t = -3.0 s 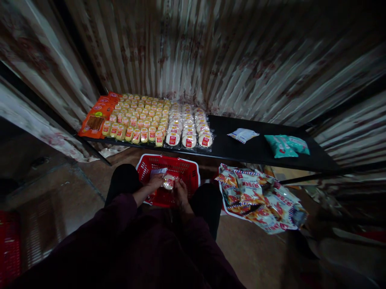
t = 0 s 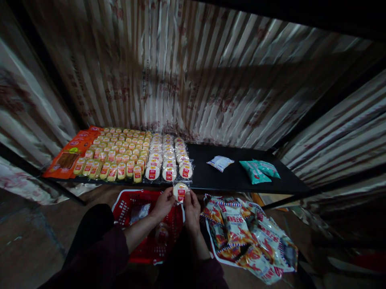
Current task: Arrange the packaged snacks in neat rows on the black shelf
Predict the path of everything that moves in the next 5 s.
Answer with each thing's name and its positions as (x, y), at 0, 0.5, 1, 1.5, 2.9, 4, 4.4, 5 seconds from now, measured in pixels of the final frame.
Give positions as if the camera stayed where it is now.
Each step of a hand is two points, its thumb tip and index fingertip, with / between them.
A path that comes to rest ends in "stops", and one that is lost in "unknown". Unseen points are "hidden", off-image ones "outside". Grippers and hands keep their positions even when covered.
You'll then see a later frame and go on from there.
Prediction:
round white cake in clear wrapper with red label: (181, 193) (179, 187) (158, 212) (156, 212) (167, 178) (168, 166) stops
left hand: (175, 197)/(178, 190) (176, 192)/(176, 186) (154, 217)/(156, 213) (153, 215)/(156, 212) (162, 183)/(163, 176) (154, 183)/(157, 174) (154, 180)/(157, 171) (155, 179)/(157, 170)
right hand: (188, 192)/(186, 189) (186, 190)/(185, 186) (164, 212)/(164, 214) (162, 208)/(163, 206) (171, 180)/(175, 176) (161, 173)/(164, 169) (161, 172)/(166, 164) (161, 172)/(166, 163)

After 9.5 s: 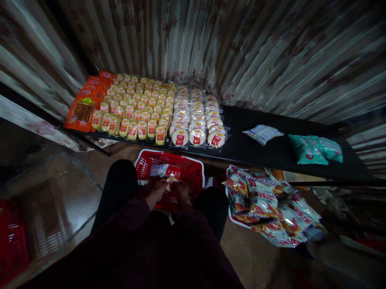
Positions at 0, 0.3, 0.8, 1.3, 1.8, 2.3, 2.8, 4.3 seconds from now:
round white cake in clear wrapper with red label: (171, 182) (173, 179) (179, 177) (185, 174) (192, 171) (202, 161) (203, 150) (195, 161)
right hand: (175, 180)/(176, 180) (180, 178)/(180, 176) (184, 178)/(185, 174) (191, 178)/(191, 171) (197, 176)/(196, 167) (208, 165)/(207, 157) (208, 153)/(207, 147) (198, 169)/(197, 161)

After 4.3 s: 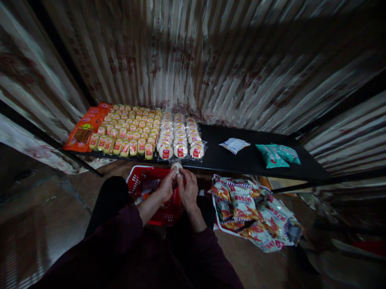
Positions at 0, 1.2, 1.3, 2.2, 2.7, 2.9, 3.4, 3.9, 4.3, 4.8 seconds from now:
round white cake in clear wrapper with red label: (177, 169) (182, 155) (183, 155) (181, 153) stops
left hand: (175, 166)/(183, 170) (180, 167)/(182, 155) (181, 167)/(183, 154) (170, 164)/(173, 153) stops
right hand: (180, 176)/(179, 170) (188, 157)/(190, 153) (188, 156)/(191, 152) (185, 160)/(182, 150) (180, 157)/(182, 147) (180, 156)/(181, 147) (180, 155)/(181, 145) (179, 155)/(181, 146) (179, 157)/(182, 148) (178, 163)/(182, 153)

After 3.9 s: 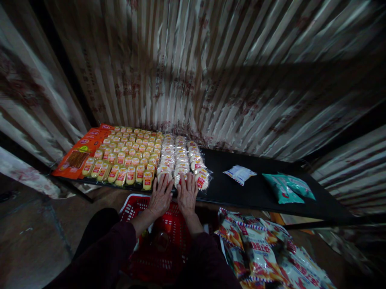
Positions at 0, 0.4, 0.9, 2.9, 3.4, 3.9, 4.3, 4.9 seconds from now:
round white cake in clear wrapper with red label: (162, 241) (162, 241) (162, 241) (157, 239) (161, 234) (163, 226) (162, 223) (156, 240)
right hand: (180, 185)/(182, 174) (180, 188)/(183, 176) (179, 196)/(183, 184) unknown

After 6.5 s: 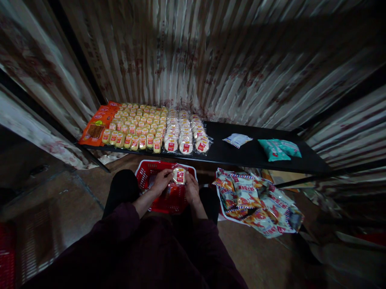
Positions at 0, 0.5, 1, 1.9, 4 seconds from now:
round white cake in clear wrapper with red label: (179, 175) (182, 174) (183, 170) (177, 168) (206, 147)
left hand: (175, 174)/(175, 173) (177, 176)/(177, 173) (176, 172)/(175, 168) (178, 172)/(178, 171) (204, 159)/(205, 148)
right hand: (186, 173)/(184, 173) (189, 171)/(186, 173) (186, 172)/(186, 170) (176, 178)/(177, 169) (211, 146)/(210, 146)

